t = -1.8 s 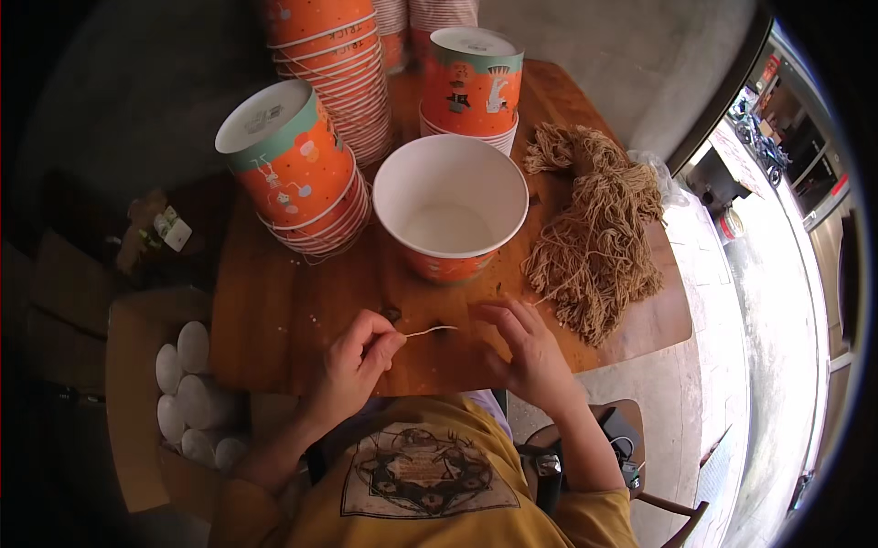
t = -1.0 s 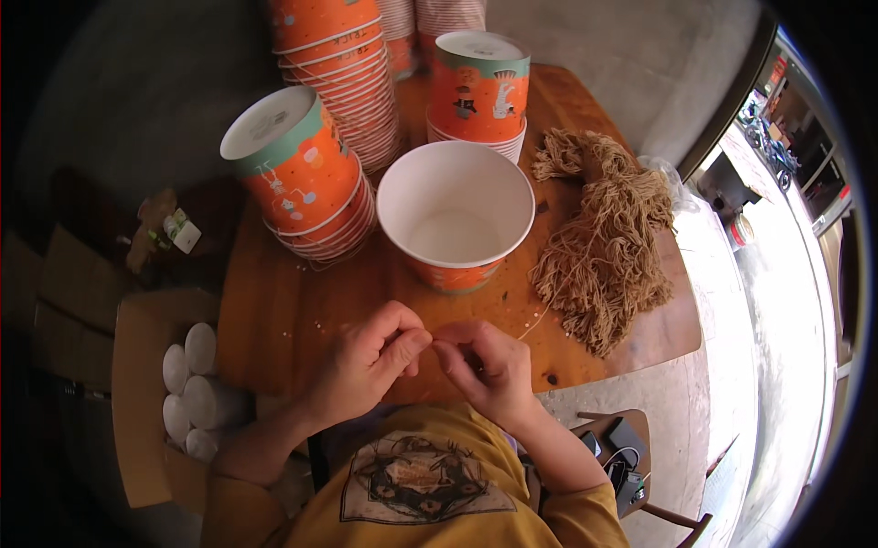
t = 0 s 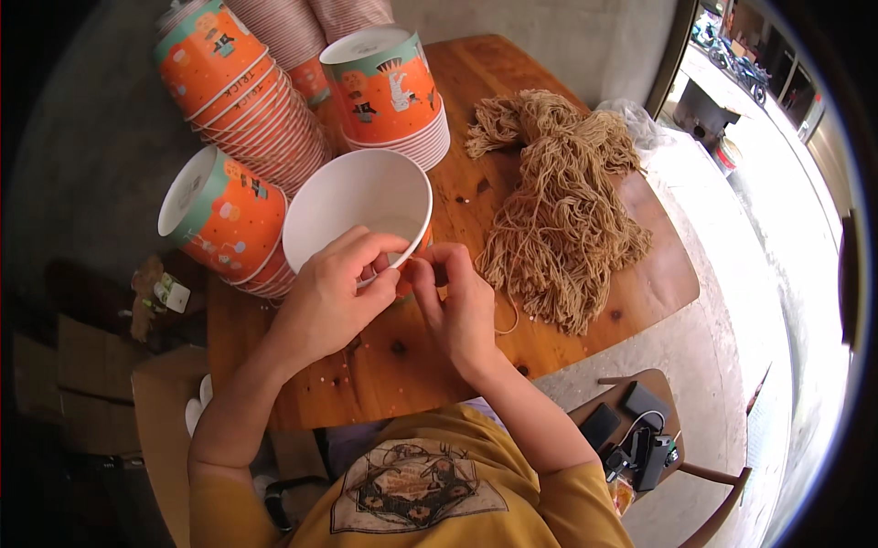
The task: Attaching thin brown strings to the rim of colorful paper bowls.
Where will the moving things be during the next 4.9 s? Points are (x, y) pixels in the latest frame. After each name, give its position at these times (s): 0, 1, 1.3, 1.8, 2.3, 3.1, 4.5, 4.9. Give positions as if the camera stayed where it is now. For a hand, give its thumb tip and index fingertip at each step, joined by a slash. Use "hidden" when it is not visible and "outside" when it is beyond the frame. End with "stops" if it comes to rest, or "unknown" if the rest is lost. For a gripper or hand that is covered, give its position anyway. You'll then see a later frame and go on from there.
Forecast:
orange paper bowl with white interior: (361, 219) (357, 223) (356, 216) (354, 211) (355, 214) (359, 217) (351, 205) (360, 197)
thin brown string: (514, 321) (411, 226) (419, 220) (421, 232) (435, 229) (436, 242) (415, 248) (420, 243)
left hand: (390, 273)/(400, 248) (400, 229)/(406, 218) (408, 238)/(423, 220) (430, 232)/(434, 239) (428, 233)/(431, 244) (416, 242)/(423, 227) (408, 253)/(400, 243) (393, 245)/(399, 220)
right hand: (414, 266)/(427, 260) (415, 236)/(422, 230) (418, 230)/(422, 230) (418, 207)/(416, 194) (448, 236)/(453, 216) (449, 251)/(450, 229) (423, 255)/(432, 246) (428, 259)/(438, 250)

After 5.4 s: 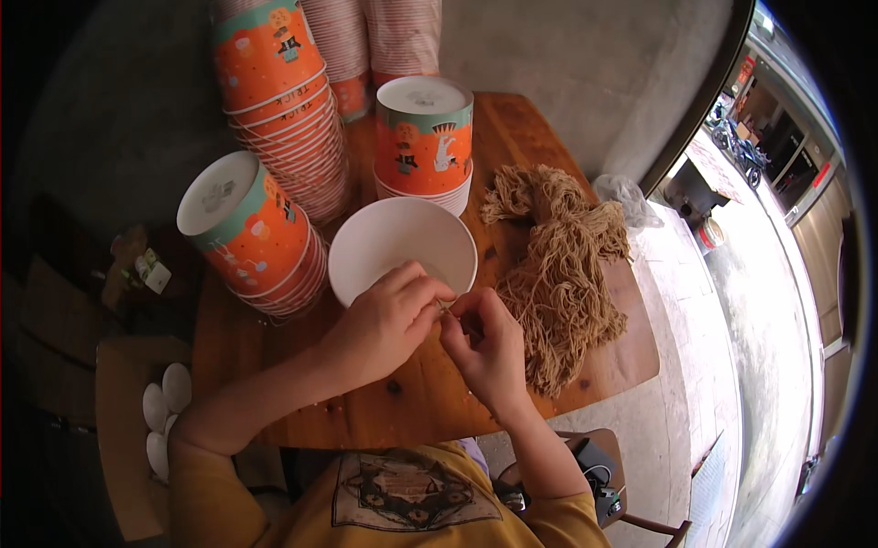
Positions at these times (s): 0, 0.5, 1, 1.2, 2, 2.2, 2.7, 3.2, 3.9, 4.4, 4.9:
left hand: (430, 309)/(446, 295) (437, 312)/(438, 300) (426, 303)/(438, 287) (425, 308)/(447, 287) (428, 313)/(429, 303) (427, 308)/(429, 291) (431, 307)/(438, 276) (429, 307)/(441, 274) (430, 307)/(447, 266) (431, 308)/(444, 266) (431, 303)/(439, 267)

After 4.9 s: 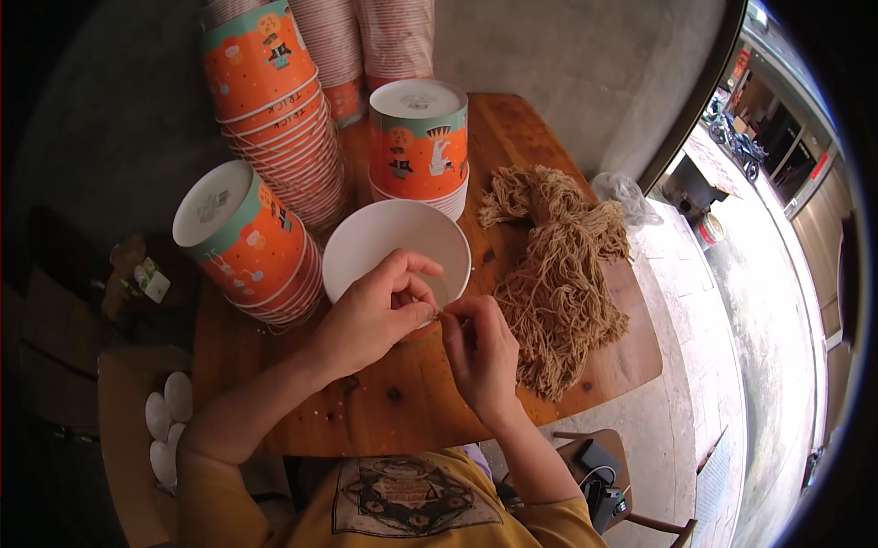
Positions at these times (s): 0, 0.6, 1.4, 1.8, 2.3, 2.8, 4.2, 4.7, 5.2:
thin brown string: (439, 312) (440, 312) (445, 317) (450, 322) (446, 321) (444, 314) (450, 318) (454, 324) (446, 325)
left hand: (430, 310)/(437, 274) (433, 304)/(434, 275) (432, 308)/(438, 277) (435, 308)/(440, 278) (435, 308)/(441, 282) (434, 308)/(440, 282) (439, 320)/(440, 302) (439, 313)/(432, 311) (439, 307)/(430, 307)

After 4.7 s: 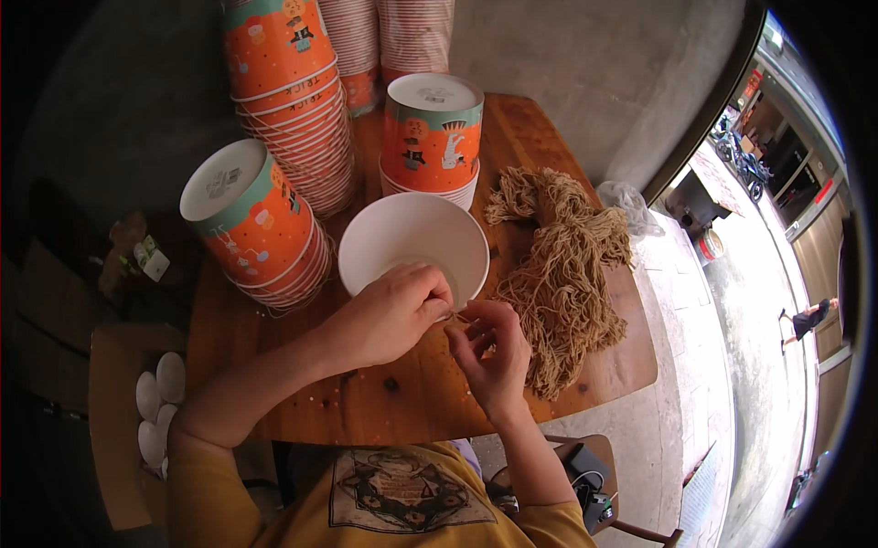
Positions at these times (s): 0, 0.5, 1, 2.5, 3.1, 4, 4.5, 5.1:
orange paper bowl with white interior: (413, 255) (413, 255) (413, 253) (422, 286) (411, 283) (393, 285) (410, 303) (417, 290)
thin brown string: (457, 315) (449, 316) (455, 316) (403, 322) (392, 302) (496, 299) (491, 267) (385, 278)
left hand: (443, 304)/(435, 301) (443, 297)/(434, 298) (443, 301)/(437, 297) (374, 344)/(379, 338) (365, 329)/(360, 322) (359, 360)/(365, 350) (322, 301)/(332, 296) (463, 348)/(478, 316)
right hand: (453, 326)/(468, 310) (457, 320)/(465, 315) (442, 322)/(462, 301) (428, 303)/(433, 297) (415, 283)/(418, 281) (396, 286)/(408, 284) (636, 244)/(624, 234) (500, 326)/(482, 306)

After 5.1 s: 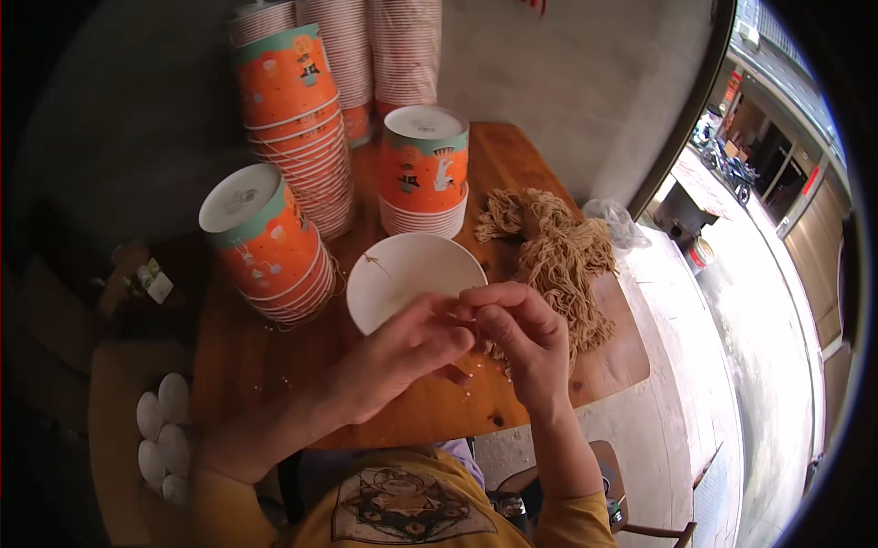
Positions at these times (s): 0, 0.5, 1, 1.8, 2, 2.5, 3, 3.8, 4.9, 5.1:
orange paper bowl with white interior: (414, 290) (414, 290) (414, 290) (385, 302) (379, 300) (393, 303) (388, 309) (375, 324) (387, 317) (386, 317)
thin brown string: (388, 275) (489, 298) (505, 290) (386, 234) (398, 241) (425, 256) (415, 248) (428, 269) (379, 296) (399, 295)
left hand: (458, 331)/(469, 307) (464, 302)/(470, 291) (491, 300)/(492, 284) (362, 321)/(370, 300) (368, 324)/(379, 305) (391, 337)/(399, 307) (400, 350)/(415, 318) (432, 348)/(430, 351) (443, 329)/(448, 325) (446, 328)/(449, 331)
right hand: (488, 312)/(472, 297) (503, 301)/(507, 275) (519, 297)/(518, 295) (410, 332)/(412, 327) (400, 337)/(405, 330) (417, 335)/(424, 335) (419, 337)/(427, 345) (439, 347)/(442, 355) (453, 323)/(447, 325) (472, 323)/(465, 318)

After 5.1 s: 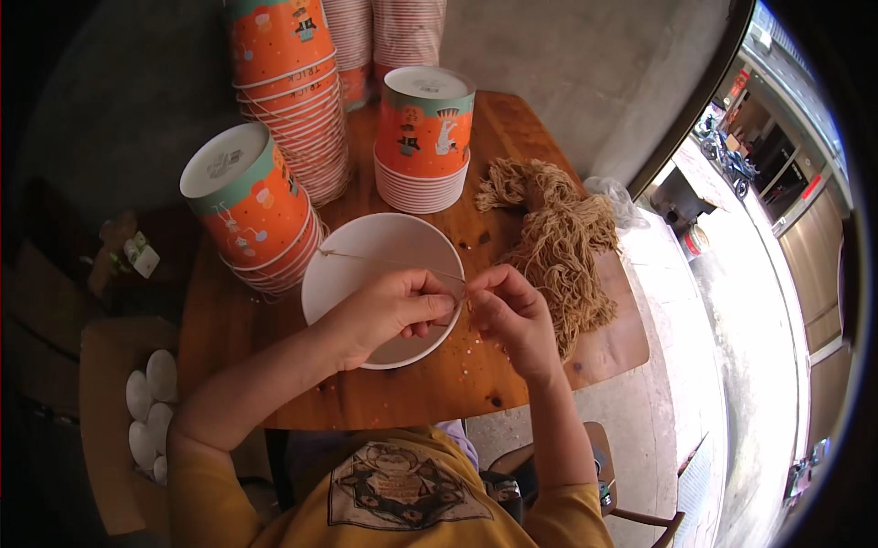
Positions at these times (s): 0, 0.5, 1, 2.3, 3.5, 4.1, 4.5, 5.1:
orange paper bowl with white interior: (383, 289) (392, 295) (399, 295) (411, 295) stops
thin brown string: (398, 266) (361, 263) (409, 271) (399, 273) stops
left hand: (449, 303)/(451, 306) (465, 327)/(472, 315) (472, 320)/(471, 330) (466, 324)/(471, 309) (468, 333)/(457, 326) (464, 334)/(457, 330) (470, 331)/(466, 320) (469, 332)/(471, 309)
right hand: (477, 298)/(470, 293) (467, 306)/(463, 290) (489, 311)/(491, 300) (479, 331)/(489, 323) (475, 340)/(489, 332) (474, 344)/(487, 336) (477, 341)/(491, 330) (477, 336)/(489, 334)

